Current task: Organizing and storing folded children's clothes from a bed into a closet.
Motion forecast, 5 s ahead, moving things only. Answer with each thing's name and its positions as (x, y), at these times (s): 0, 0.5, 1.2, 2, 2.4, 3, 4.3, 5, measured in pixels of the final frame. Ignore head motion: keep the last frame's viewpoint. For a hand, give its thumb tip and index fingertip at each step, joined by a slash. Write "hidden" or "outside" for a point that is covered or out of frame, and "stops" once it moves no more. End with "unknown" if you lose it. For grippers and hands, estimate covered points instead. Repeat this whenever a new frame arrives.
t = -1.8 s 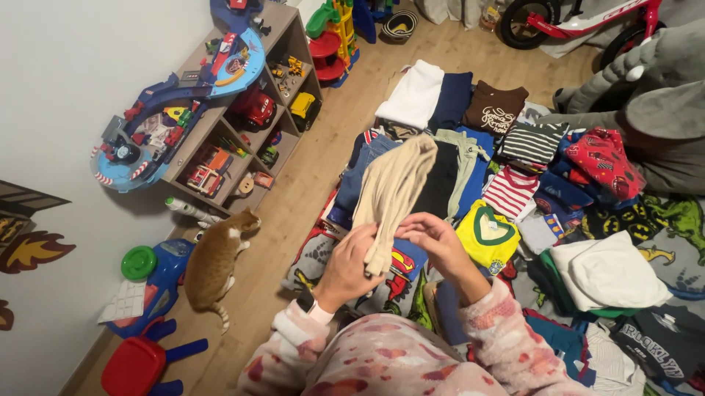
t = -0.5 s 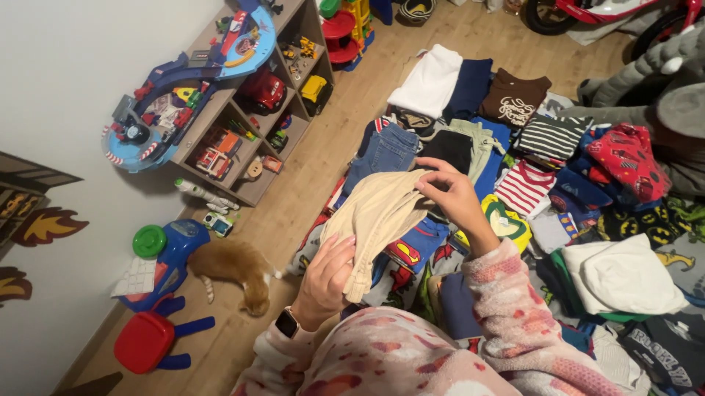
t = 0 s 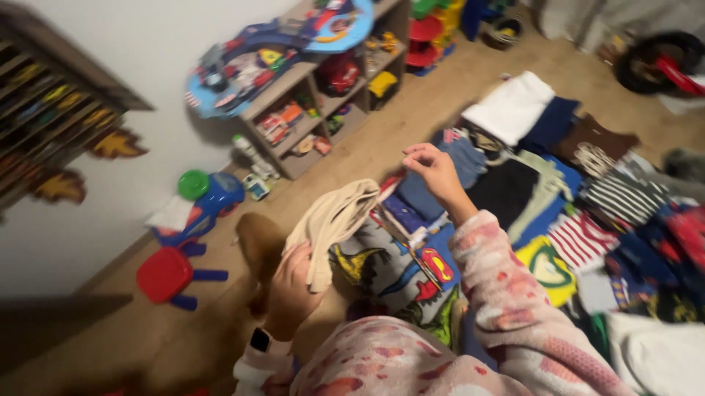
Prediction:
beige drawstring shorts: (333, 223) (239, 262) (244, 242) (343, 240) (397, 246) (425, 250) (442, 237) (410, 238)
left hand: (327, 275)/(312, 259) (251, 311)/(227, 308) (249, 295)/(223, 284) (307, 231)/(305, 207) (388, 206)/(389, 194) (418, 209)/(427, 200) (433, 245)/(435, 203) (398, 258)/(402, 211)
right hand: (403, 161)/(405, 165) (329, 146)/(316, 129) (331, 146)/(322, 108) (365, 219)/(365, 203) (411, 233)/(417, 209) (435, 244)/(444, 231) (464, 230)/(465, 220) (408, 225)/(405, 219)

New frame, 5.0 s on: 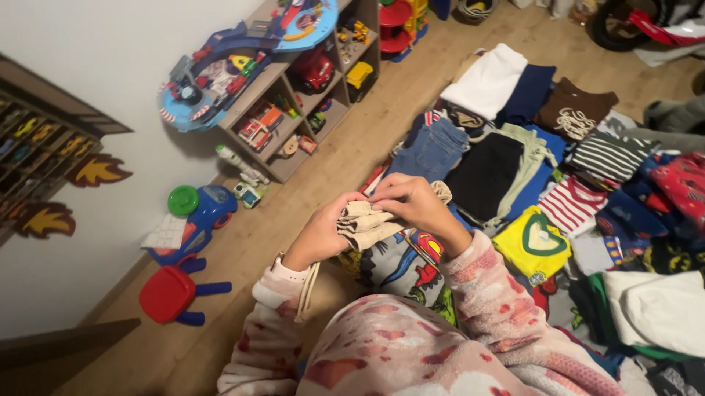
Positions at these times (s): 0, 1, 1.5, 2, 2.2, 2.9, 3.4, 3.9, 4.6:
beige drawstring shorts: (377, 220) (257, 301) (258, 301) (328, 251) (372, 235) (443, 230) (412, 223) stops
folded black shorts: (485, 176) (485, 176) (485, 176) (485, 176) (485, 176) (485, 176) (485, 176) (485, 168) (502, 161)
left hand: (368, 242)/(367, 195) (238, 337)/(230, 296) (236, 326)/(226, 279) (307, 220)/(310, 190) (337, 188)/(349, 183) (441, 196)/(437, 198) (393, 185)/(399, 196) (387, 189)/(393, 198) (388, 190)/(394, 197)
right hand: (373, 207)/(369, 202) (267, 133)/(241, 111) (256, 138)/(267, 130) (323, 236)/(317, 204) (385, 205)/(386, 191) (487, 207)/(479, 207) (477, 220)/(481, 225) (475, 213)/(474, 221) (499, 172)/(497, 182)

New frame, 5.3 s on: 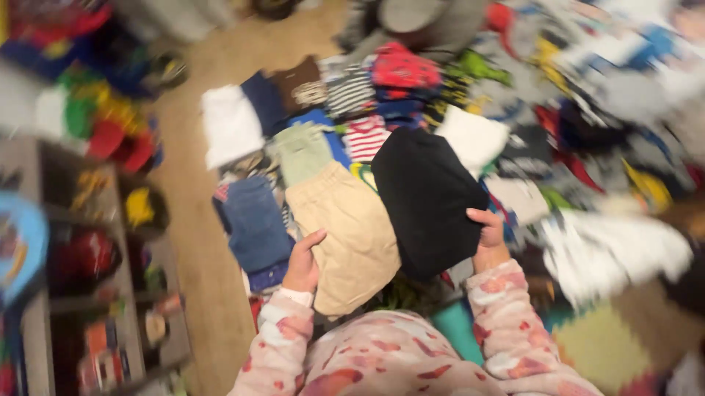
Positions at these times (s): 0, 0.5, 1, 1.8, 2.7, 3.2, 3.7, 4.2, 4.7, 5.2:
beige drawstring shorts: (345, 239) (468, 316) outside outside hidden hidden hidden hidden hidden hidden
folded black shorts: (430, 201) outside outside outside outside outside outside outside outside outside
left hand: (327, 231)/(333, 220) (454, 283)/(469, 286) outside outside unknown
right hand: (465, 216)/(459, 194) outside outside outside outside outside outside outside outside outside

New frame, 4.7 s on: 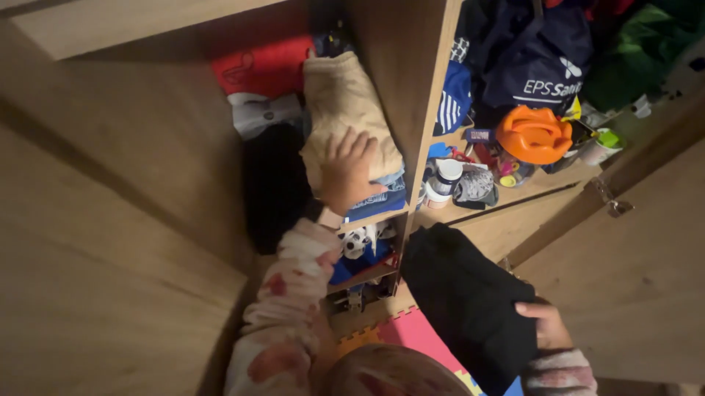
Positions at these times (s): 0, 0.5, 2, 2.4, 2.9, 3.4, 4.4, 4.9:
beige drawstring shorts: (346, 116) (347, 110) (336, 115) (290, 106) stops
folded black shorts: (470, 305) (471, 307) (481, 305) (498, 303) (443, 264) (330, 155) (347, 101) (348, 93)
left hand: (381, 178)/(369, 140) (371, 144)/(361, 131) (393, 154)/(387, 132) (475, 279)/(470, 213) (419, 253)/(414, 240) (305, 136)/(298, 122) (318, 74)/(296, 79) (323, 85)/(294, 76)
right hand: (516, 307)/(500, 287) (518, 312)/(501, 288) (527, 308)/(515, 286) (522, 287)/(503, 263) (457, 204)/(428, 182) (399, 198)/(373, 188) (365, 132)/(387, 135) (332, 153)/(338, 117)

